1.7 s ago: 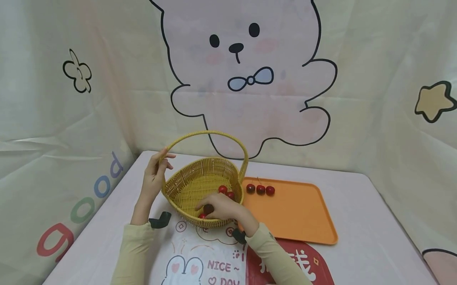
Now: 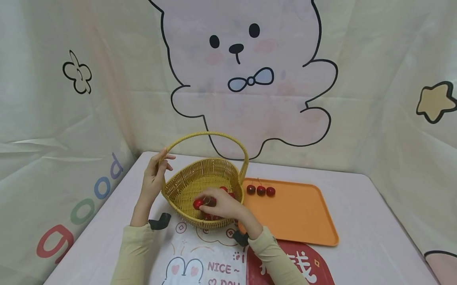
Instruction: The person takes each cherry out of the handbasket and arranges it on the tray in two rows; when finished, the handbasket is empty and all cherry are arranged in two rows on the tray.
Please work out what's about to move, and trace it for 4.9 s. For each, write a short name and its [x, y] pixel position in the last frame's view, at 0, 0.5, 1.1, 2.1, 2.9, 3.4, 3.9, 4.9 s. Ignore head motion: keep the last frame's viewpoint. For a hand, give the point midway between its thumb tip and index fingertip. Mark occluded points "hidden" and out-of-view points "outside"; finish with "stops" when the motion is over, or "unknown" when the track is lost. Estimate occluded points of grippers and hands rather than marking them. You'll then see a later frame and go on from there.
red cherry: [198, 204] [206, 197] [223, 192] [255, 180] [275, 174] [281, 174] [283, 182] hidden
right hand: [199, 205] [208, 199] [225, 194] [261, 180] [280, 174] [286, 174] [288, 182] unknown

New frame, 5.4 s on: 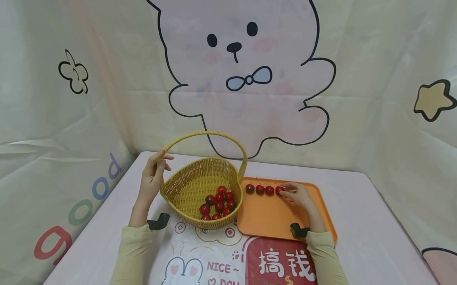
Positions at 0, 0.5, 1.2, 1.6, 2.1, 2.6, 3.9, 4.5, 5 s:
red cherry: [204, 209] [204, 209] [204, 209] [204, 209] [204, 209] [204, 209] [202, 206] [202, 196] [210, 191]

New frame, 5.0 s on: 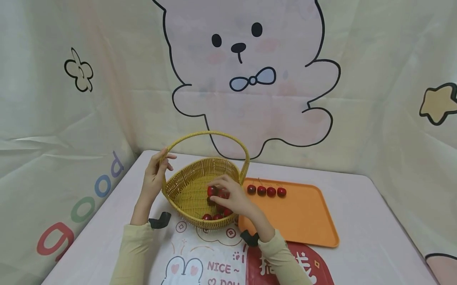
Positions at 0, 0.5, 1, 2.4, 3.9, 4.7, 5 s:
red cherry: [212, 191] [230, 184] [245, 180] [285, 175] [292, 191] stops
right hand: [212, 193] [230, 187] [249, 181] [288, 176] [295, 192] stops

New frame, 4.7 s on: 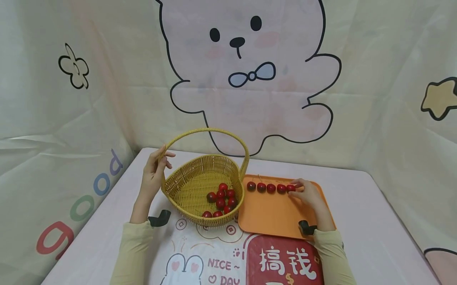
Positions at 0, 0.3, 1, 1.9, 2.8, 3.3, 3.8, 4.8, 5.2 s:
red cherry: [207, 215] [207, 215] [207, 215] [207, 215] [207, 215] [206, 214] [203, 213] [207, 194] [214, 192]
right hand: [294, 189] [294, 186] [277, 180] [228, 202] [207, 214] [208, 216] [205, 216] [208, 198] [215, 195]

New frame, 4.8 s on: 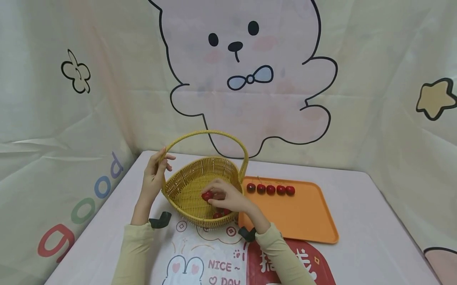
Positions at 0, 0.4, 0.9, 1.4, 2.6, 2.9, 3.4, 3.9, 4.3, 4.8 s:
red cherry: [206, 196] [214, 193] [228, 192] [249, 190] [290, 181] [297, 181] [301, 183] [301, 189] stops
right hand: [208, 199] [215, 196] [228, 196] [250, 194] [292, 183] [299, 183] [305, 184] [304, 190] stops

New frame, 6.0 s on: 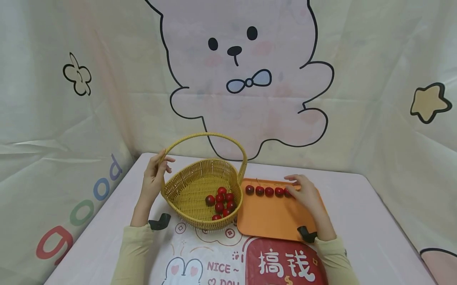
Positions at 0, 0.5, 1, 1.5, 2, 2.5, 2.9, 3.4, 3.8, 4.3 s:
red cherry: [221, 192] [221, 192] [221, 192] [221, 192] [221, 192] [221, 192] [221, 191] [219, 191] [217, 189] [215, 185]
right hand: [290, 183] [270, 187] [249, 194] [227, 192] [219, 189] [220, 188] [221, 189] [219, 191] [218, 189] [216, 185]

